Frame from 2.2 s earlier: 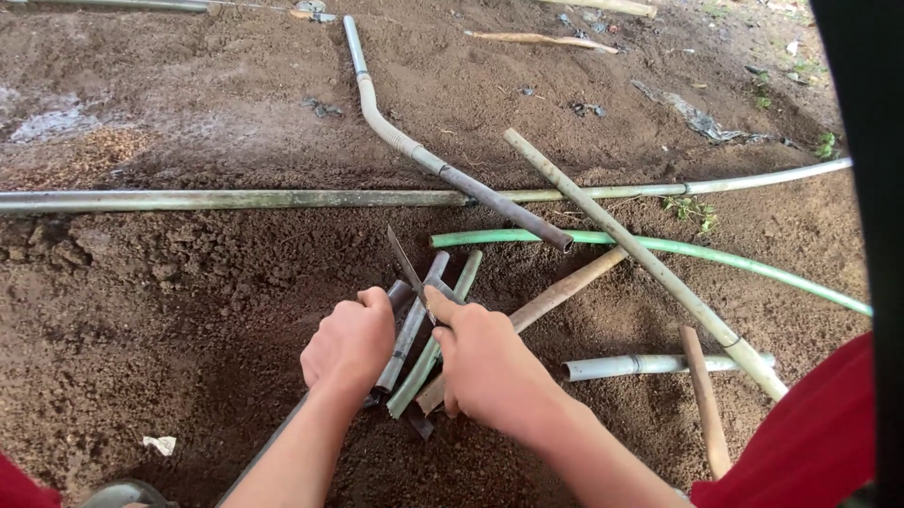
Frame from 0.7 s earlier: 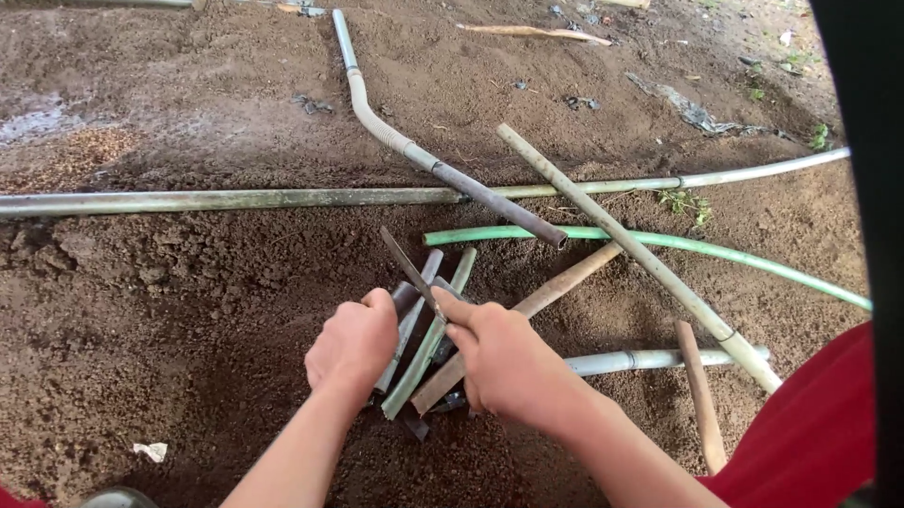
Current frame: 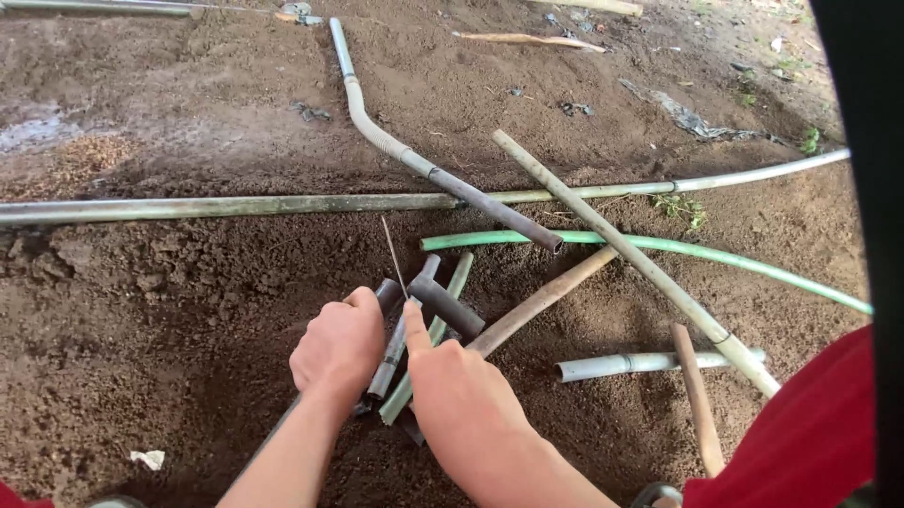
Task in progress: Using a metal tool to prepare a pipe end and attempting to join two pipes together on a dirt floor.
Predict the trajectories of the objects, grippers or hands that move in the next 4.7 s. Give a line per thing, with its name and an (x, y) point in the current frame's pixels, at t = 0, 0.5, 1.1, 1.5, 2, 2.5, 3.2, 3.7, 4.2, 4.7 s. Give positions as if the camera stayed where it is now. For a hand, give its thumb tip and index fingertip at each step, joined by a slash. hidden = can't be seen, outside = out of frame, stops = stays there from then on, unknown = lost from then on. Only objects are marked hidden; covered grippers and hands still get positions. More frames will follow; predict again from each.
hacksaw blade with black wrapped handle: (403, 286) (419, 293) (395, 313) (395, 280) (392, 312) (411, 279) (411, 321) (420, 317) (418, 298) (433, 303)
dark gray pipe with partly cut end: (386, 295) (391, 296) (355, 289) (377, 294) (352, 289) (401, 303) (350, 282) (386, 297) (391, 304) (405, 309)
left hand: (352, 297)/(357, 331) (355, 306)/(364, 332) (320, 291)/(332, 330) (344, 295)/(354, 332) (318, 288)/(331, 331) (368, 301)/(377, 339) (314, 283)/(341, 323) (357, 294)/(367, 339) (362, 310)/(390, 351) (377, 307)/(399, 352)
right hand: (453, 387)/(418, 304) (449, 323)/(433, 300) (481, 434)/(421, 336) (467, 357)/(414, 297) (480, 407)/(409, 324) (443, 323)/(422, 290) (508, 432)/(450, 311) (472, 388)/(454, 400) (438, 339)/(435, 376) (454, 345)/(474, 377)

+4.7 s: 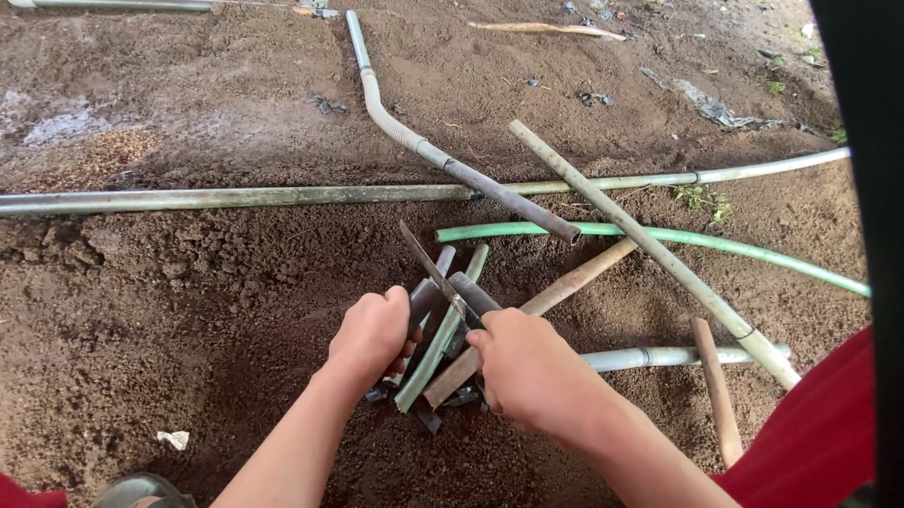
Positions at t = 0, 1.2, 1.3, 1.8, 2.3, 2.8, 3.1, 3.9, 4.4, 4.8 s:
hacksaw blade with black wrapped handle: (451, 292) (449, 298) (445, 301) (451, 332) (453, 321) (443, 315) (409, 341) (422, 336) (437, 301) (452, 291)
dark gray pipe with partly cut end: (422, 298) (387, 277) (387, 274) (398, 279) (383, 286) (414, 304) (357, 285) (379, 295) (423, 315) (425, 299)
left hand: (395, 295)/(416, 341) (388, 282)/(391, 315) (383, 277)/(389, 315) (388, 270)/(394, 325) (350, 272)/(352, 322) (377, 291)/(379, 342) (325, 283)/(341, 337) (343, 293)/(351, 327) (383, 306)/(388, 340) (386, 293)/(386, 328)
right hand: (471, 334)/(491, 367) (495, 371)/(485, 397) (522, 408)/(495, 400) (532, 446)/(504, 444) (544, 424)/(510, 422) (490, 387)/(476, 393) (482, 430)/(465, 435) (487, 426)/(470, 425) (492, 373)/(479, 375) (473, 329)/(477, 362)

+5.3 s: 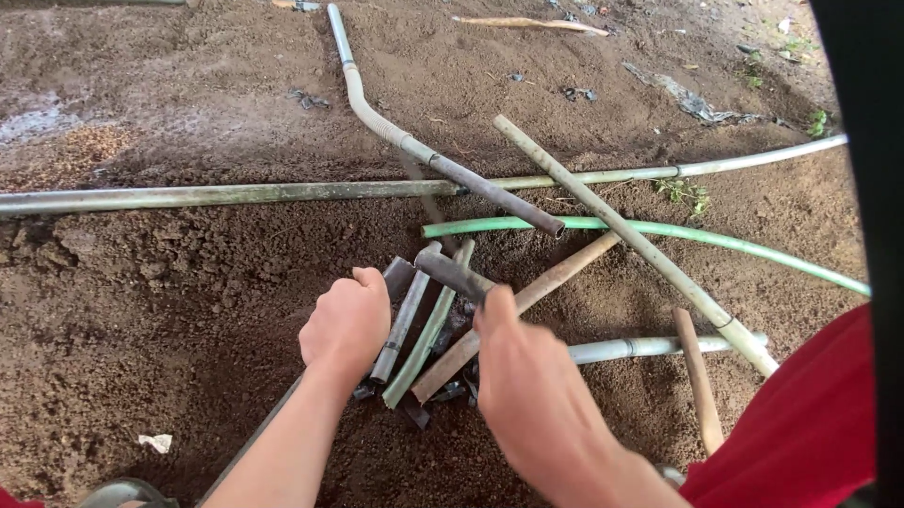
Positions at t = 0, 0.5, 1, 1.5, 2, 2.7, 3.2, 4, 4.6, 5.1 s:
hacksaw blade with black wrapped handle: (446, 240) (439, 300) (439, 279) (444, 274) (436, 310) (436, 272) (436, 304) (438, 281) (441, 299) (438, 312)
dark gray pipe with partly cut end: (395, 278) (394, 278) (426, 302) (426, 297) (372, 267) (409, 285) (380, 271) (408, 288) (372, 268) (373, 268)
left hand: (358, 271)/(362, 305) (355, 272)/(361, 308) (388, 296)/(390, 331) (387, 289)/(390, 322) (333, 263)/(369, 310) (372, 282)/(376, 317) (342, 266)/(358, 308) (370, 285)/(375, 321) (332, 264)/(350, 305) (334, 266)/(345, 305)
right hand: (482, 331)/(477, 348) (528, 401)/(496, 392) (478, 340)/(471, 352) (461, 320)/(458, 356) (522, 417)/(518, 421) (448, 325)/(446, 353) (483, 381)/(497, 403) (451, 336)/(451, 368) (488, 374)/(506, 408) (522, 420)/(512, 428)

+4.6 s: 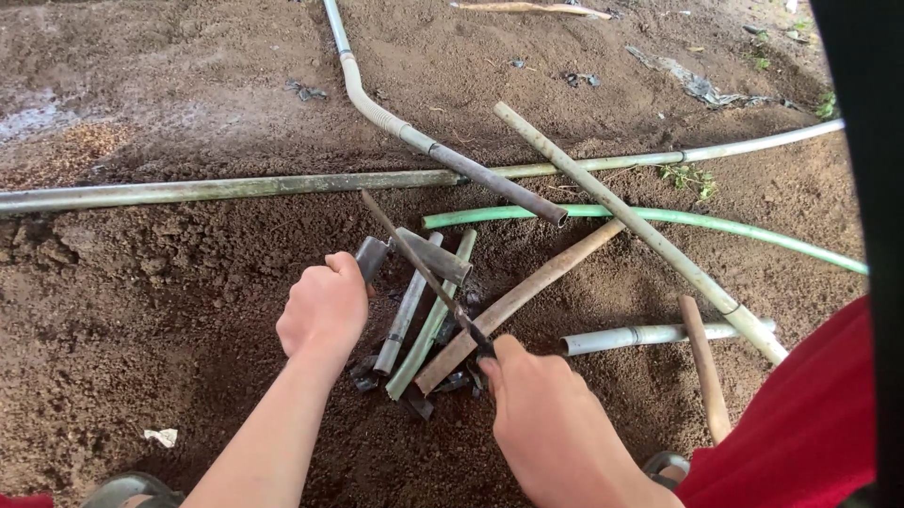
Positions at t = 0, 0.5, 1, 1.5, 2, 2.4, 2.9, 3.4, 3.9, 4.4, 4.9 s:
hacksaw blade with black wrapped handle: (438, 288) (435, 302) (434, 302) (432, 274) (434, 266) (427, 297) (441, 263) (416, 288) (438, 263) (445, 267) (422, 276)
dark gray pipe with partly cut end: (369, 258) (370, 259) (369, 259) (406, 279) (406, 278) (370, 258) (423, 288) (362, 251) (425, 287) (405, 273) (373, 251)
left hand: (328, 255)/(348, 296) (329, 257)/(343, 296) (329, 258)/(341, 297) (375, 275)/(391, 325) (371, 276)/(382, 313) (331, 258)/(355, 296) (384, 285)/(387, 313) (325, 248)/(354, 291) (389, 286)/(390, 312) (383, 272)/(400, 314) (337, 244)/(373, 290)
right hand: (487, 363)/(506, 397) (522, 409)/(512, 417) (510, 402)/(511, 414) (502, 365)/(475, 371) (443, 304)/(432, 339) (479, 385)/(485, 392) (458, 325)/(454, 357) (462, 378)/(471, 380) (493, 351)/(471, 358) (450, 324)/(442, 355) (504, 387)/(464, 375)

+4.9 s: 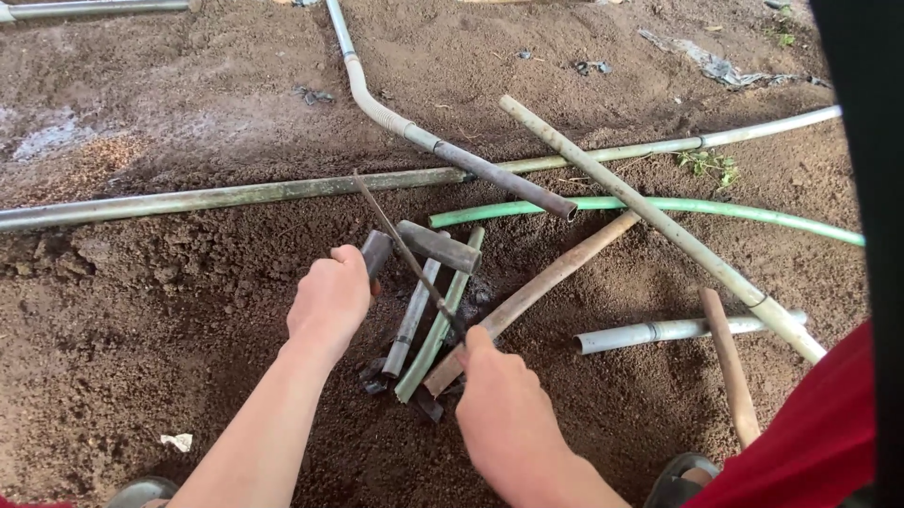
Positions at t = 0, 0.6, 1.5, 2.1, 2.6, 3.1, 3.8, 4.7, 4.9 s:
hacksaw blade with black wrapped handle: (422, 277) (447, 259) (483, 215) (421, 273) (420, 288) (432, 278) (418, 279) (426, 300) (422, 303)
dark gray pipe with partly cut end: (373, 253) (419, 279) (401, 256) (361, 228) (371, 240) (411, 279) (392, 262) (379, 275) (387, 282)
left hand: (336, 247)/(375, 292) (401, 260)/(429, 314) (407, 266)/(405, 279) (347, 227)/(374, 259) (339, 232)/(352, 281) (398, 273)/(392, 331) (368, 262)/(373, 288) (346, 269)/(379, 319) (360, 278)/(377, 331)
right hand: (509, 389)/(468, 377) (455, 318)/(448, 344) (474, 261)/(454, 274) (497, 375)/(471, 367) (498, 384)/(479, 384) (498, 358)/(482, 370) (486, 377)/(455, 382) (511, 413)/(449, 320) (496, 407)/(438, 322)

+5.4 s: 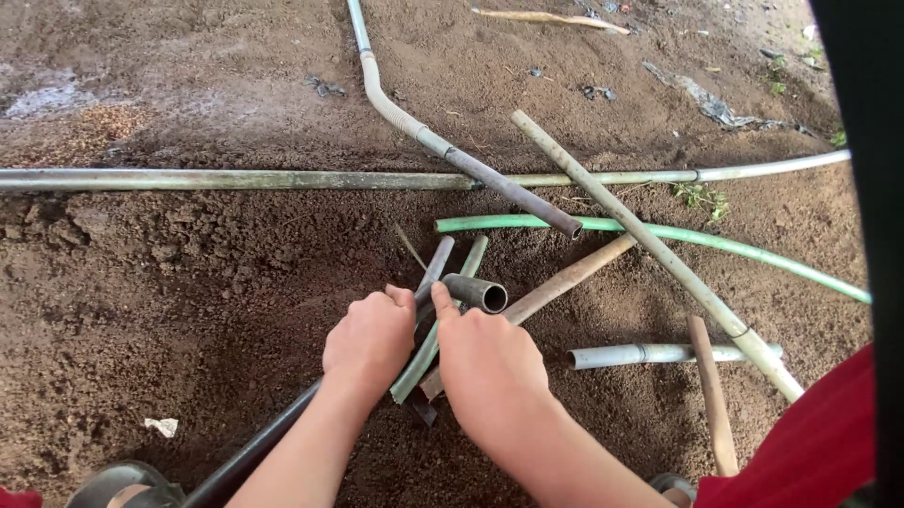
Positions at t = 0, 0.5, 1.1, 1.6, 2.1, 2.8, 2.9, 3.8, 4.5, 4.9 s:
hacksaw blade with black wrapped handle: (425, 268) (452, 269) (461, 266) (427, 324) (442, 254) (503, 239) (471, 249) (439, 253) (454, 292) (439, 282)
dark gray pipe with partly cut end: (424, 299) (439, 294) (441, 282) (389, 267) (435, 277) (434, 282) (416, 273) (436, 289) (405, 267) (411, 269)
left hand: (392, 288)/(393, 322) (411, 281)/(405, 309) (408, 267)/(408, 310) (358, 257)/(363, 308) (400, 267)/(403, 316) (417, 275)/(411, 316) (385, 263)/(400, 323) (402, 279)/(408, 332) (365, 259)/(376, 302) (377, 261)/(389, 319)
right hand: (478, 346)/(442, 284) (515, 363)/(466, 279) (519, 367)/(474, 278) (493, 451)/(438, 350) (518, 369)/(464, 279) (519, 279)/(521, 247) (501, 325)/(484, 260) (482, 313)/(455, 262) (534, 402)/(477, 310) (514, 407)/(459, 313)

